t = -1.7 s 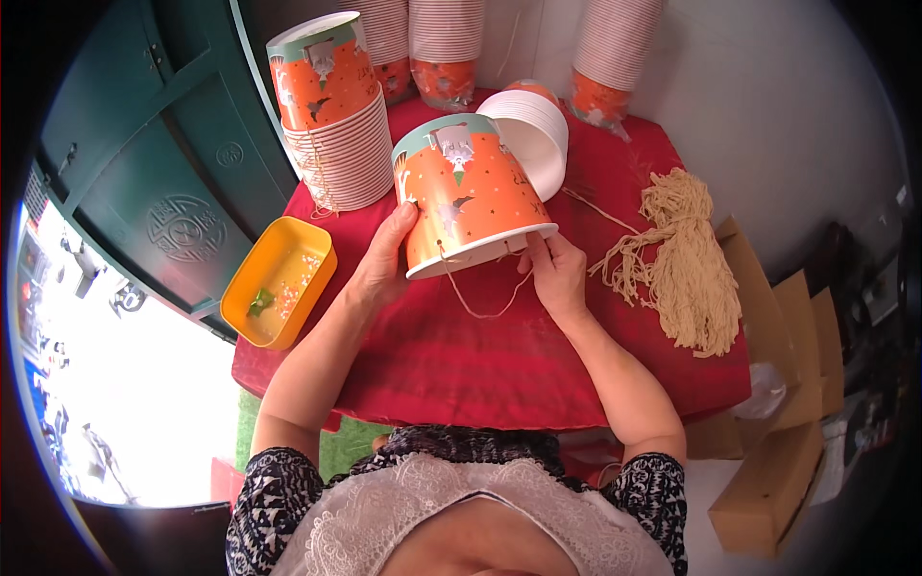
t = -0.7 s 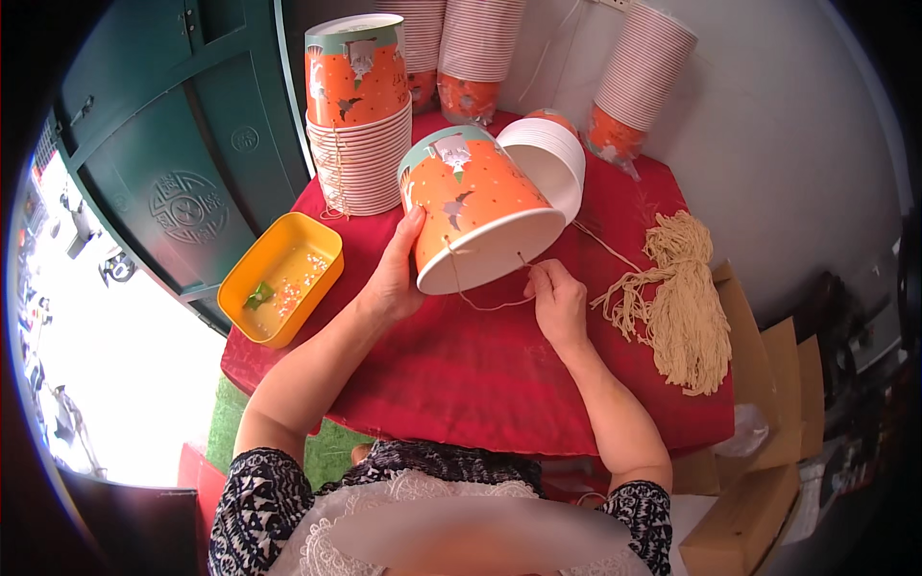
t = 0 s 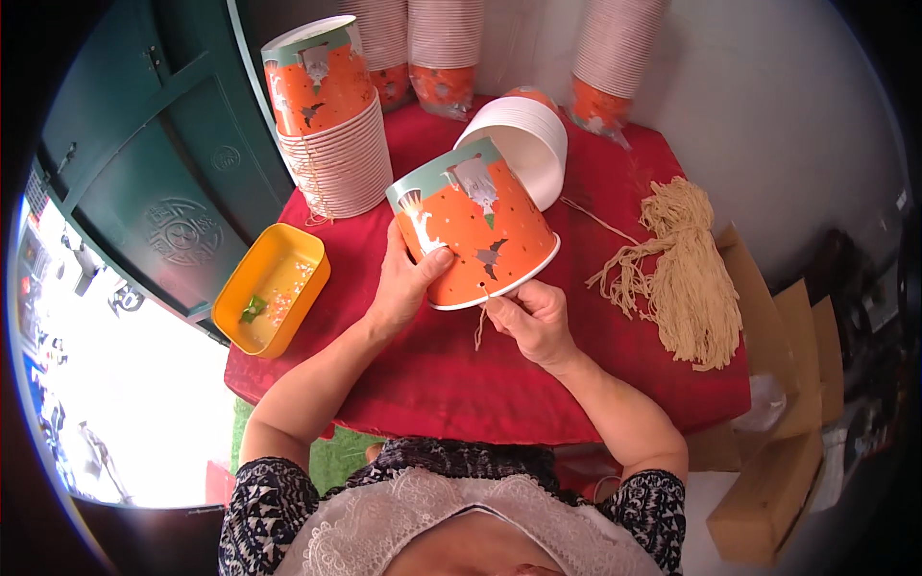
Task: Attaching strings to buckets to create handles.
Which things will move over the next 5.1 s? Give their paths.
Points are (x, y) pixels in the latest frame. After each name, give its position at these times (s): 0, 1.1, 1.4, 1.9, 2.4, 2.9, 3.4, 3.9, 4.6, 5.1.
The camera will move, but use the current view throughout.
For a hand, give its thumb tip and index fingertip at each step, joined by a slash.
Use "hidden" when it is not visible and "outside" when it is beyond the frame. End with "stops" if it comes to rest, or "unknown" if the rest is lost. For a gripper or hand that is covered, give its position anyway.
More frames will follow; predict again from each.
orange paper bucket with string handle: (473, 223) (255, 140) (174, 120) (225, 49) (281, 20) (311, 39) (323, 60) (321, 65) stops
left hand: (447, 249)/(421, 210) (203, 208)/(202, 159) (153, 141)/(147, 143) (198, 70)/(199, 62) (251, 36)/(253, 27) (295, 48)/(274, 20) (311, 70)/(281, 41) (308, 80)/(284, 44) (310, 86)/(286, 51) (310, 87)/(286, 56)

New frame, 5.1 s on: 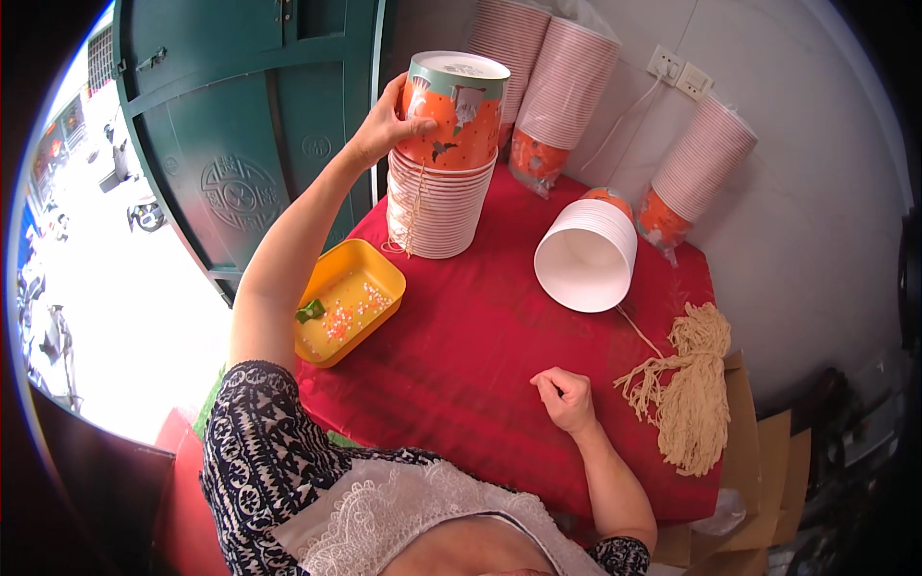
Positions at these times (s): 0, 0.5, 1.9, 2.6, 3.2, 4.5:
orange paper bucket with string handle: (452, 112) (451, 115) (468, 128) stops
orange paper bucket: (583, 265) (583, 265) (583, 265) (588, 294) (577, 324) (550, 318)
left hand: (440, 127)/(416, 77) (436, 131)/(413, 81) (532, 244)/(523, 245) (536, 308)/(544, 254) (517, 333)/(530, 313) (530, 364)/(534, 355)

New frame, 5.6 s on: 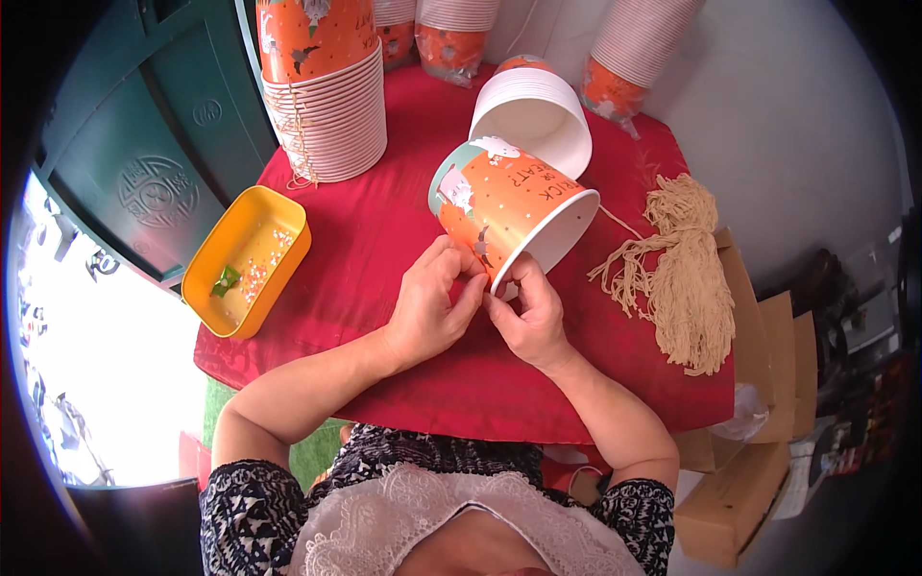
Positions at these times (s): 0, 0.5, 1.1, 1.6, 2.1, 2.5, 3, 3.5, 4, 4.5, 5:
orange paper bucket: (511, 212) (507, 210) (465, 213) stops
piece of beige string: hidden hidden hidden hidden hidden (644, 289) (623, 278) (530, 276) (541, 286) (528, 300) (531, 297)
left hand: (478, 280)/(472, 274) (331, 209)/(324, 206) (308, 209)/(300, 165) (441, 285)/(469, 272) (430, 283)/(454, 263) (425, 278)/(452, 261) (436, 247)/(452, 229) (458, 279)/(468, 268) (488, 289)/(470, 304) (469, 291)/(462, 304) (460, 294)/(457, 298)
right hand: (484, 296)/(493, 273) (533, 268)/(533, 261) (601, 239)/(608, 229) (670, 292)/(673, 292) (655, 293)/(656, 289) (651, 290)/(651, 288) (611, 310)/(615, 305) (510, 277)/(507, 274) (495, 293)/(496, 282) (479, 308)/(483, 310) (487, 297)/(492, 302)

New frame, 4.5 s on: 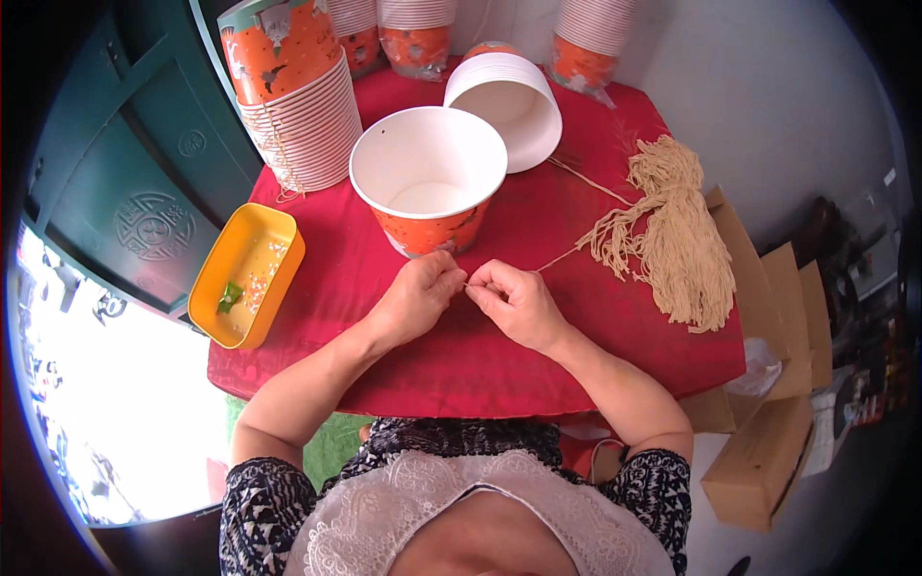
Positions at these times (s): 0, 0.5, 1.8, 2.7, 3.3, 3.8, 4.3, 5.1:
orange paper bucket: (428, 180) (428, 180) (428, 180) (425, 149) (432, 186) (411, 202) stops
piece of beige string: (519, 275) (521, 272) (531, 223) (543, 231) (541, 248) (536, 252) stops
left hand: (460, 274)/(455, 288) (451, 277)/(449, 282) (451, 271)/(447, 272) (449, 239)/(451, 232) (448, 247)/(450, 235) (459, 246)/(458, 240) (440, 248)/(444, 239) (450, 250)/(451, 238)
right hand: (471, 289)/(476, 290) (478, 277)/(483, 281) (493, 204)/(499, 219) (497, 205)/(492, 222) (482, 235)/(484, 251) (479, 242)/(481, 259) stops

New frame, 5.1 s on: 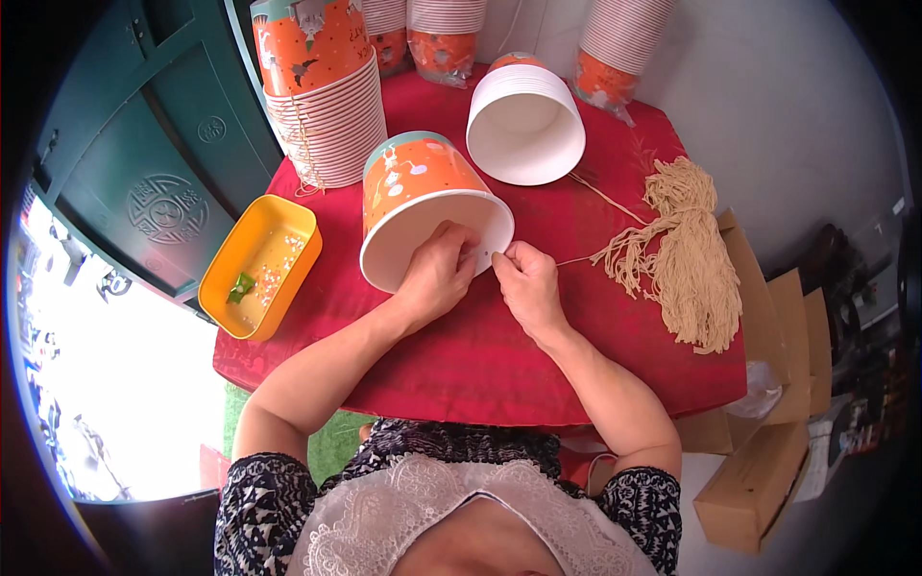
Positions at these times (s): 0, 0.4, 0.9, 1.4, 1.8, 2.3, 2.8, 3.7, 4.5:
orange paper bucket: (432, 210) (429, 213) (408, 205) (421, 196) (424, 188) (450, 187) stops
piece of beige string: (547, 265) (549, 262) (544, 268) (546, 270) (518, 262) (517, 260) (537, 265) (536, 255) (530, 273)
left hand: (468, 257)/(469, 245) (471, 272)/(470, 248) (469, 276)/(470, 239) (470, 270)/(466, 234) (463, 258)/(451, 240) (482, 276)/(481, 251) (472, 261)/(473, 254) (472, 265)/(461, 258) (472, 260)/(464, 284)
right hand: (496, 256)/(498, 272) (495, 259)/(497, 273) (487, 269)/(481, 268) (487, 269)/(490, 256) (518, 254)/(508, 258) (518, 255)/(507, 253) (495, 261)/(494, 260) (516, 249)/(518, 259) (487, 277)/(494, 276)

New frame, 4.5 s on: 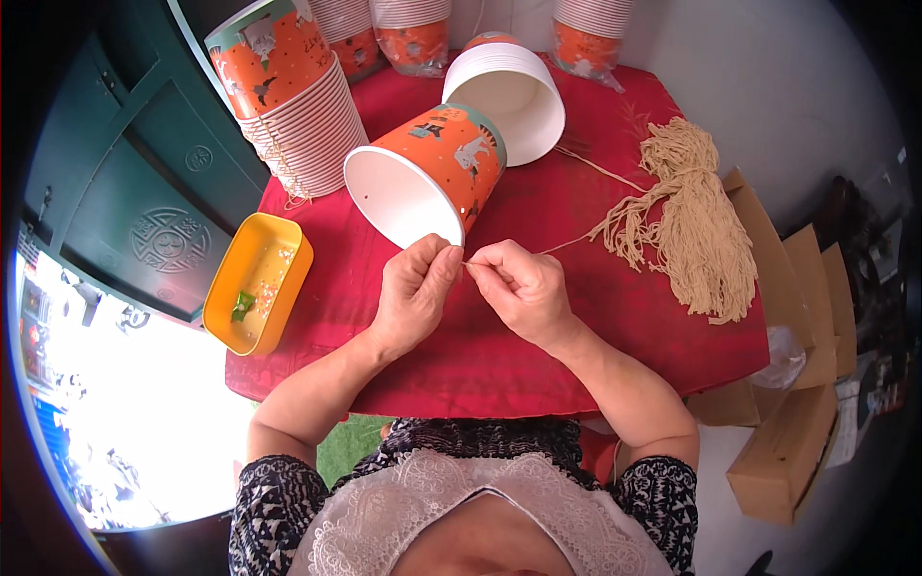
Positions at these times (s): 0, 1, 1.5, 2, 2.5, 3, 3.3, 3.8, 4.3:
left hand: (455, 252)/(452, 277) (468, 261)/(454, 256) unknown
right hand: (473, 267)/(480, 266) (498, 239)/(501, 246) (495, 239)/(499, 247) (495, 240)/(498, 249) (495, 243)/(498, 252) (487, 261)/(488, 269) (480, 267)/(482, 270) (485, 253)/(490, 262) (494, 246)/(500, 255)

